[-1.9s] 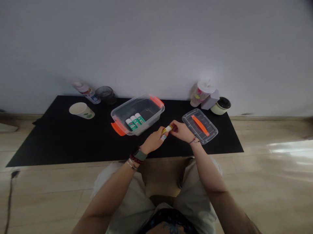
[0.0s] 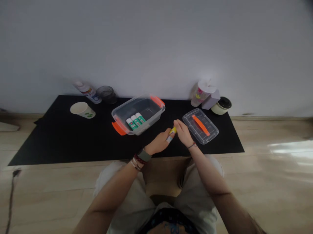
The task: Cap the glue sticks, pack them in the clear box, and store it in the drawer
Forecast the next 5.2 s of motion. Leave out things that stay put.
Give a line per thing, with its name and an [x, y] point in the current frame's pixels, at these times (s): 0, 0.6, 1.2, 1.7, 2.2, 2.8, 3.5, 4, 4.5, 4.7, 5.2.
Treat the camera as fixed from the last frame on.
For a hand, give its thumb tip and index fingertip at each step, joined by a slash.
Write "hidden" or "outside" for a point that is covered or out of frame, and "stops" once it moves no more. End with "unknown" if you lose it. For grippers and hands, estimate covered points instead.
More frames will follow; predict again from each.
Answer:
clear plastic box with orange latches: [138, 115] [138, 115] [138, 115] [138, 115] [138, 115] [138, 115] [139, 115] [158, 120] [166, 123] stops
yellow glue stick: [172, 133] [172, 132] [173, 133] [148, 107] [160, 115] [182, 129] stops
left hand: [174, 135]/[173, 138] [172, 136]/[170, 132] [175, 139]/[173, 135] [150, 108]/[146, 98] [150, 118]/[145, 114] [115, 108]/[104, 104] [125, 119]/[124, 120] [140, 123]/[138, 121] [148, 124]/[146, 122] [150, 122]/[147, 121] [148, 118]/[145, 121]
right hand: [175, 122]/[176, 129] [175, 124]/[170, 125] [178, 119]/[171, 120] [177, 119]/[172, 118] [174, 121]/[171, 120] [170, 124]/[168, 124] [179, 118]/[178, 120] [187, 114]/[185, 116] [187, 116]/[187, 117] [188, 117]/[188, 119] [200, 128]/[203, 124]

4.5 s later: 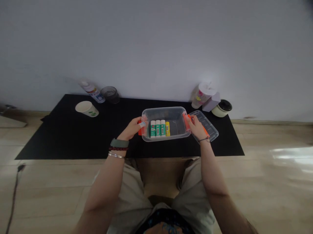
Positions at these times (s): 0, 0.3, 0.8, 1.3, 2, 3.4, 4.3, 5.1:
clear lid with orange handle: [204, 127] [204, 127] [201, 127] [210, 123] hidden [169, 121] [171, 120] [171, 118]
left hand: [148, 124]/[147, 122] [150, 123]/[148, 122] [149, 119]/[146, 121] [147, 118]/[146, 121] [150, 118]/[148, 121] [154, 119]/[152, 120] [154, 119]/[152, 120] [151, 118]/[145, 108]
right hand: [187, 117]/[187, 119] [187, 119]/[188, 120] [200, 130]/[203, 126] [210, 126]/[213, 124] unknown

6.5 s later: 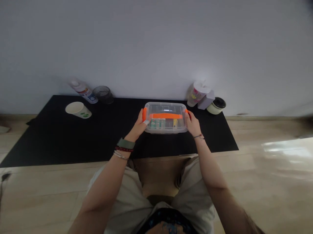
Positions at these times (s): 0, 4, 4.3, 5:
clear plastic box with orange latches: [166, 120] hidden [175, 176] [174, 172]
clear lid with orange handle: [166, 116] hidden [175, 173] [174, 170]
left hand: [150, 118]/[143, 108] [165, 202]/[169, 196] [165, 204]/[169, 199] [163, 199]/[171, 184]

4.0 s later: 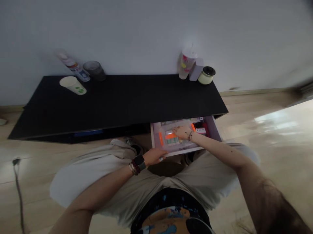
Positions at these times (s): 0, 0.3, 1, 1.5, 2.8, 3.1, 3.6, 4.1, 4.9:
clear plastic box with orange latches: hidden [172, 140] [171, 137] [169, 129] stops
clear lid with orange handle: hidden [172, 138] [171, 136] [169, 126] stops
pale pink drawer: [186, 137] [186, 138] [186, 136] [187, 131] [187, 121] [185, 120] stops
left hand: [164, 158]/[168, 155] [165, 160]/[168, 156] [163, 156]/[168, 145] [161, 141]/[162, 124] [156, 123]/[161, 117] [158, 124]/[163, 118] [132, 80]/[131, 70] [138, 91]/[136, 81] [160, 118]/[157, 123]

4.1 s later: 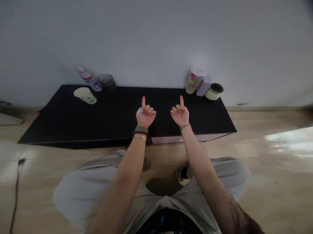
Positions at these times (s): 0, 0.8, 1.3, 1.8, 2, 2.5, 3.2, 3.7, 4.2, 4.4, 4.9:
clear plastic box with orange latches: [172, 146] [172, 146] [172, 146] [172, 146] [173, 147] [175, 155] [188, 134] [171, 107] [165, 104] stops
clear lid with orange handle: [172, 143] [172, 143] [172, 143] [172, 143] [173, 145] [175, 152] [189, 127] [171, 102] [165, 100] stops
pale pink drawer: [190, 138] [190, 138] [191, 141] [189, 147] [189, 150] [190, 156] [189, 151] [181, 137] stops
left hand: [145, 105]/[144, 96] [164, 133]/[161, 139] [164, 145]/[165, 146] [160, 157]/[164, 151] [160, 164]/[165, 154] [160, 173]/[163, 153] [158, 152]/[157, 138] unknown

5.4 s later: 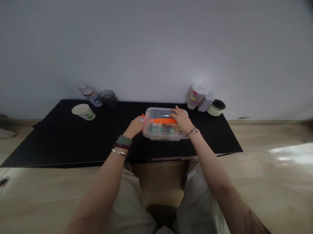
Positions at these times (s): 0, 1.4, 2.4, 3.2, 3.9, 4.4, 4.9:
clear plastic box with orange latches: [165, 125] [151, 117] [139, 112] stops
clear lid with orange handle: [166, 122] [193, 127] stops
green and white glue stick: hidden [154, 117] [144, 109] [161, 143] [171, 126] [157, 123] [157, 123]
green and white glue stick: hidden [148, 114] [148, 114] [148, 114] [148, 114] [157, 125] [166, 135]
white glue stick cap: hidden [152, 114] [144, 109] hidden hidden hidden hidden
left hand: [144, 117]/[146, 121] [130, 120]/[129, 117] [143, 130]/[150, 126] [155, 147]/[158, 144] [155, 139]/[158, 132] [158, 135]/[162, 131] [169, 133]/[171, 131]
right hand: [167, 123]/[170, 120] [193, 123]/[193, 122] [146, 114]/[148, 111] [166, 144]/[164, 143] [173, 132]/[176, 129] [146, 112]/[146, 111] unknown

